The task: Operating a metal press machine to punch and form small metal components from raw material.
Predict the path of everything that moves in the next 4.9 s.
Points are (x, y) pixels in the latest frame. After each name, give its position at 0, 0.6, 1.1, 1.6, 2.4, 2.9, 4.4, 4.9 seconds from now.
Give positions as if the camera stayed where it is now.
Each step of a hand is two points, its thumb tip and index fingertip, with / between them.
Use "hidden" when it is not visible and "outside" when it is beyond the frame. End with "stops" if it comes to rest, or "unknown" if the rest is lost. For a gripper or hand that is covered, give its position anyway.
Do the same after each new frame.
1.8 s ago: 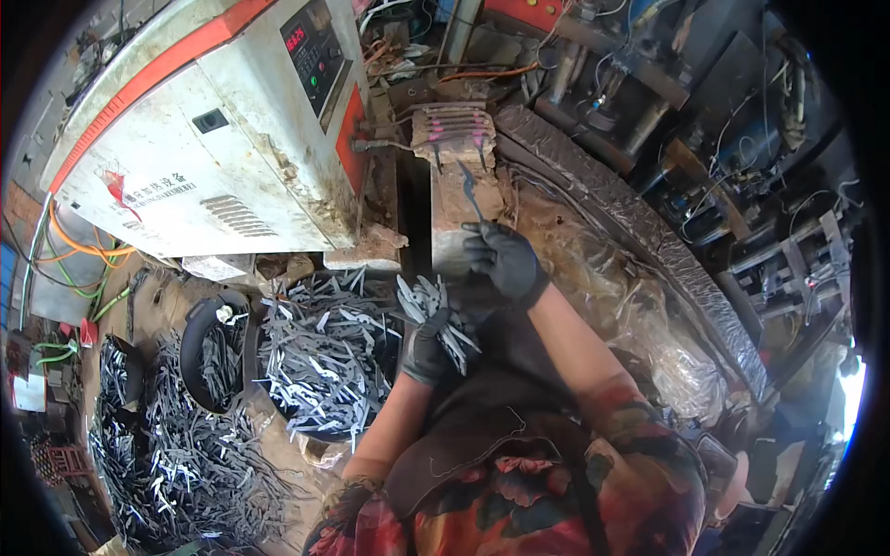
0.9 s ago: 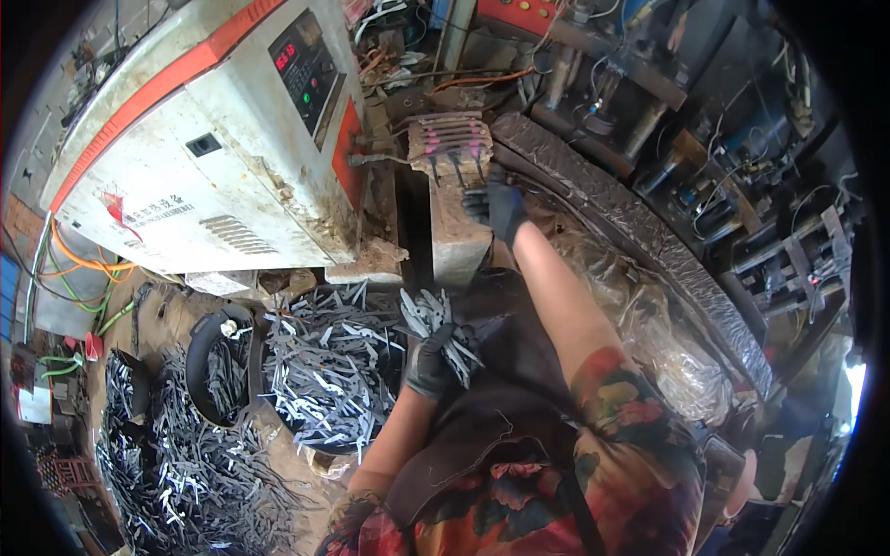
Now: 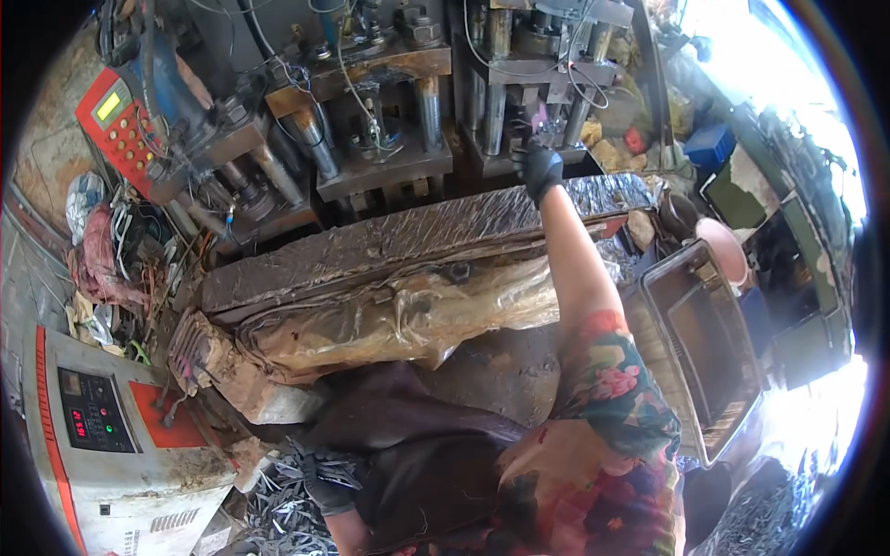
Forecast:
bunch of flat metal blanks: (328, 470) (331, 459) (329, 460) (329, 460) (327, 470) (320, 459) (309, 471) (311, 473)
curved metal blank: (538, 125) (540, 121) (542, 121) (574, 127) stops
right hand: (534, 134)/(522, 141) (532, 130)/(518, 142) (543, 130)/(534, 139) (604, 210)/(587, 227) (367, 176)/(368, 171) (444, 275)/(429, 276) (235, 346)/(241, 363) (217, 362)/(217, 385)

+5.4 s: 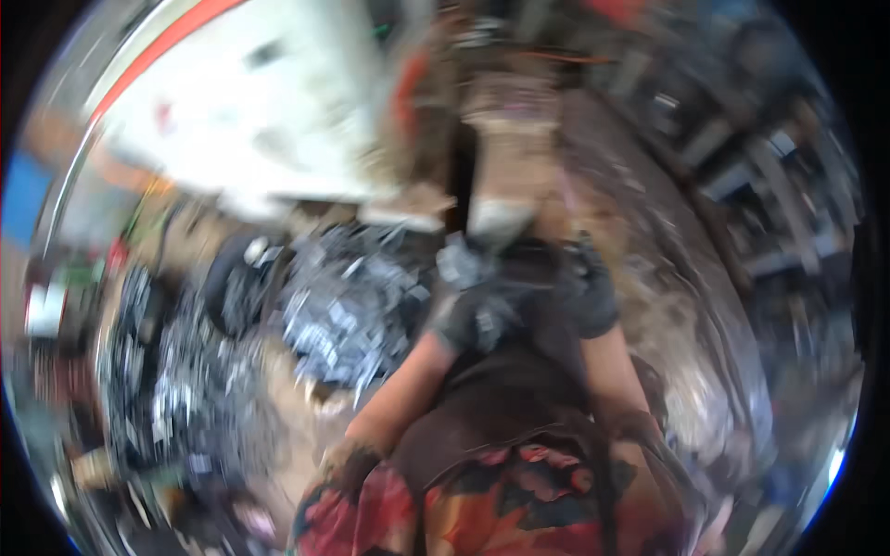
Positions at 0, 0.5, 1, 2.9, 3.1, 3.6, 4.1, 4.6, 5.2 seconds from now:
bunch of flat metal blanks: (473, 285) (474, 299) (472, 294) (482, 328) (506, 315) (523, 303) (508, 317) (481, 320) (493, 296)
curved metal blank: (819, 373) (819, 373) (819, 373) (819, 373) (819, 373) (817, 350) (814, 386) hidden hidden
curved metal blank: (570, 206) (749, 216) (743, 216) hidden hidden hidden hidden hidden hidden
left hand: (486, 288)/(496, 284) (478, 286)/(489, 290) (475, 285)/(488, 285) (490, 299)/(505, 302) (509, 291)/(523, 291) (530, 286)/(537, 283) (520, 288)/(525, 284) (505, 289)/(514, 278) (510, 297)/(515, 266)
right hand: (587, 244)/(577, 247) (731, 212)/(721, 207) (733, 212)/(721, 205) (731, 331)/(724, 328) (775, 376)/(762, 365) (803, 335)/(801, 330) (777, 372)/(776, 365) (731, 364)/(718, 356) (529, 324)/(534, 317)

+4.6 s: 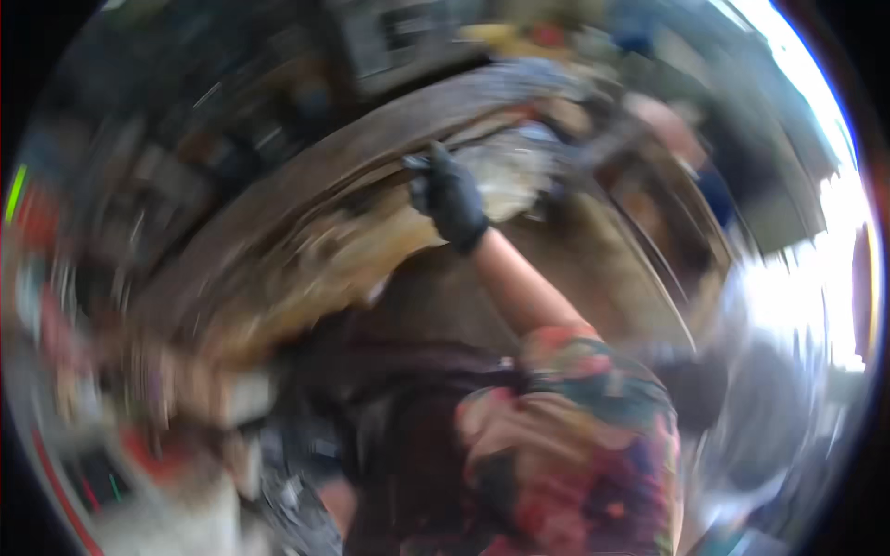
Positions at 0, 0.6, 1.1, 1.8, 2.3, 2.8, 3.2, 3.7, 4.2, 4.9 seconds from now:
bunch of flat metal blanks: (314, 445) (290, 438) (290, 445) (289, 451) (292, 450) (290, 450) (293, 444) (295, 435) (309, 438) (308, 421)
curved metal blank: (166, 371) (166, 371) (166, 371) (166, 371) (166, 371) (166, 371) (172, 371) (181, 372) (442, 36) (447, 22)
curved metal blank: hidden hidden (241, 416) (188, 420) (168, 398) (161, 393) stops
left hand: (290, 419)/(286, 402) (287, 432)/(271, 407) (284, 440)/(279, 423) (285, 445)/(273, 427) (288, 447)/(279, 429) (289, 446)/(284, 427) (290, 439)/(282, 422) (294, 427)/(292, 410) (287, 425)/(289, 424) (290, 414)/(291, 409)
right hand: (442, 145)/(424, 167) (324, 408)/(323, 394) (272, 370)/(281, 382) (224, 398)/(239, 404) (184, 377)/(198, 387) (183, 352)/(196, 378) (188, 359)/(207, 388) (202, 360)/(207, 375) (446, 52)/(431, 71) (504, 60)/(492, 70)

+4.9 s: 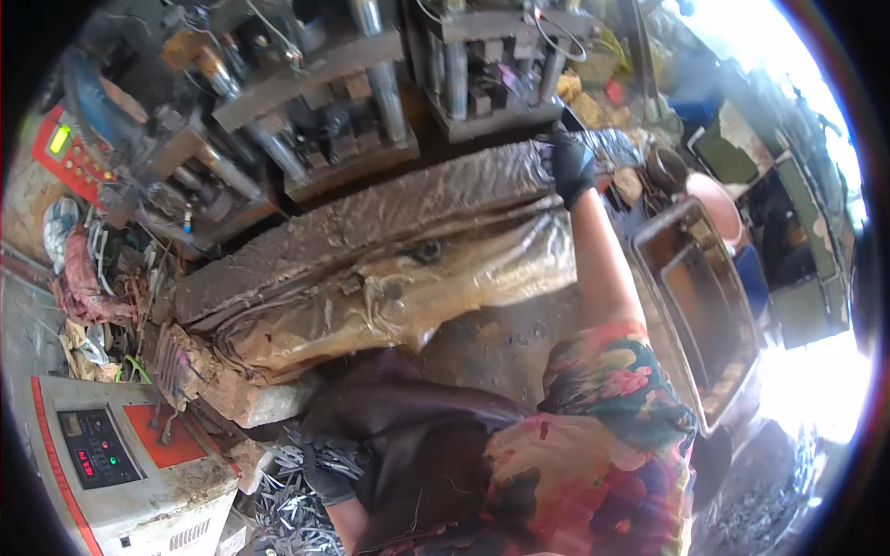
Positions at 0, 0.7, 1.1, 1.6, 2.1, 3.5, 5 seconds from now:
bunch of flat metal blanks: (325, 456) (332, 473) (326, 471) (321, 475) (312, 461) (299, 469) (303, 483)
curved metal blank: hidden hidden hidden hidden hidden (316, 469) (190, 380)
left hand: (309, 447)/(311, 443) (311, 456)/(315, 453) (301, 459)/(303, 452) (313, 462)/(317, 455) (311, 460)/(297, 434) (303, 456)/(300, 451) (308, 475)/(303, 466)
right hand: (557, 126)/(544, 135) (418, 179)/(420, 194) (537, 203)/(550, 218) (348, 148)/(342, 146) (394, 310)/(385, 308) (331, 446)/(322, 435) (208, 348)/(225, 374)

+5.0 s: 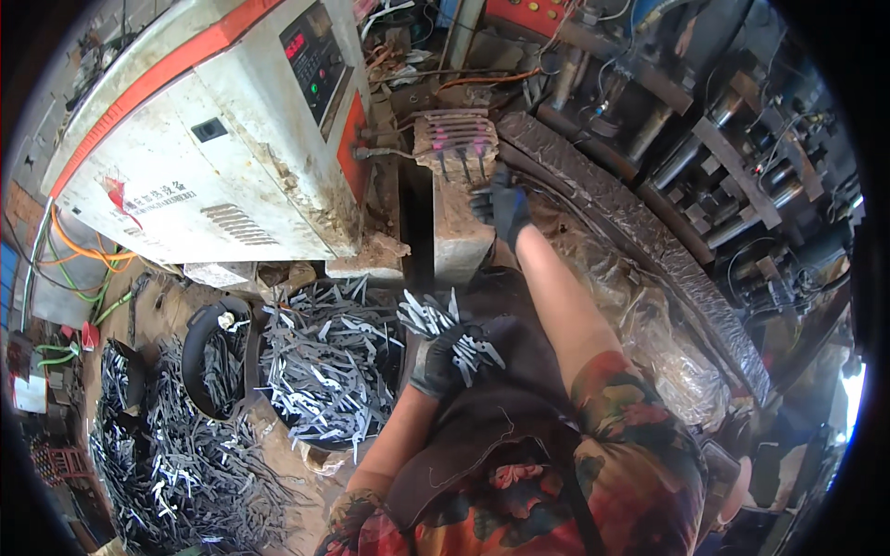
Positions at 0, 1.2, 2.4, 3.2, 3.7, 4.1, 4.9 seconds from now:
bunch of flat metal blanks: (448, 329) (454, 332) (464, 340) (483, 329) (474, 327) (493, 319) (472, 337)
curved metal blank: (481, 157) (706, 196) (710, 203) hidden hidden hidden hidden
left hand: (468, 331)/(469, 320) (460, 321)/(463, 331) (468, 318)/(466, 333) (483, 306)/(489, 318) (484, 312)/(486, 314) (502, 312)/(503, 301) (484, 325)/(490, 318)
right hand: (497, 166)/(477, 193) (688, 193)/(678, 193) (642, 315)/(641, 322) (769, 310)/(755, 303) (769, 309)/(762, 311) (655, 318)/(649, 316) (530, 298)/(527, 310)

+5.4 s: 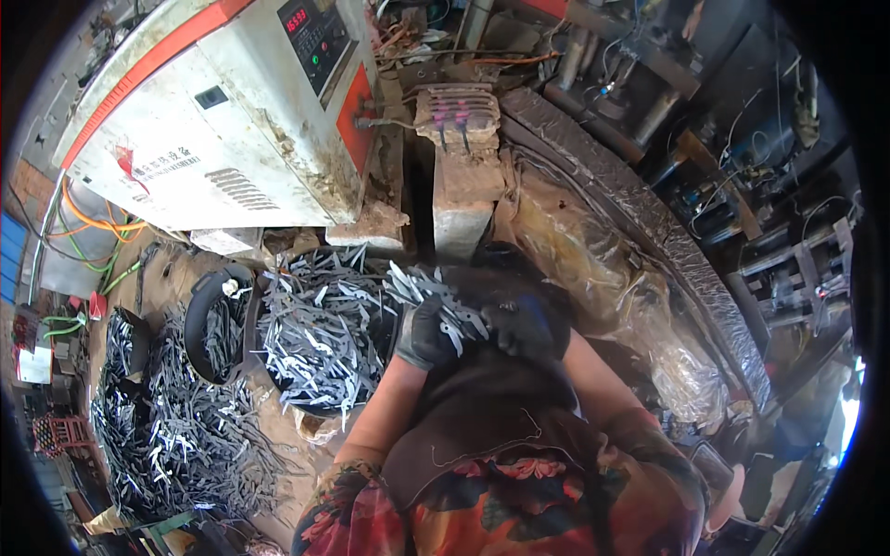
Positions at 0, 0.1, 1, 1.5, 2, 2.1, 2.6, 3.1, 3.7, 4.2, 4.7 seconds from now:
bunch of flat metal blanks: (435, 300) (437, 299) (432, 304) (432, 303) (450, 319) (452, 318) (465, 306) (467, 310) (464, 322) (463, 314) (449, 304)
curved metal blank: hidden hidden hidden hidden hidden hidden hidden hidden hidden (718, 211) (732, 433)
curved metal blank: (441, 128) (441, 128) (441, 128) (446, 133) (736, 277) (769, 304) (780, 297) (785, 301) (785, 301) hidden hidden
curved metal blank: (473, 314) (470, 288) (483, 131) (483, 131) hidden hidden hidden hidden hidden hidden hidden
left hand: (445, 291)/(457, 286) (449, 288)/(458, 284) (446, 294)/(449, 286) (442, 297)/(444, 288) (443, 287)/(447, 302) (450, 287)/(455, 299) (466, 280)/(468, 289) (474, 285)/(473, 298) (466, 289)/(468, 302) (459, 289)/(468, 298) (455, 278)/(457, 286)
right hand: (496, 302)/(490, 313) (502, 286)/(495, 296) (496, 178)/(480, 205) (457, 146)/(434, 166) (708, 305)/(690, 298) (749, 317)/(732, 308) (767, 300)/(758, 293) (760, 356)/(745, 352) (720, 286)/(706, 286) (713, 205)/(713, 206) (732, 431)/(734, 428)

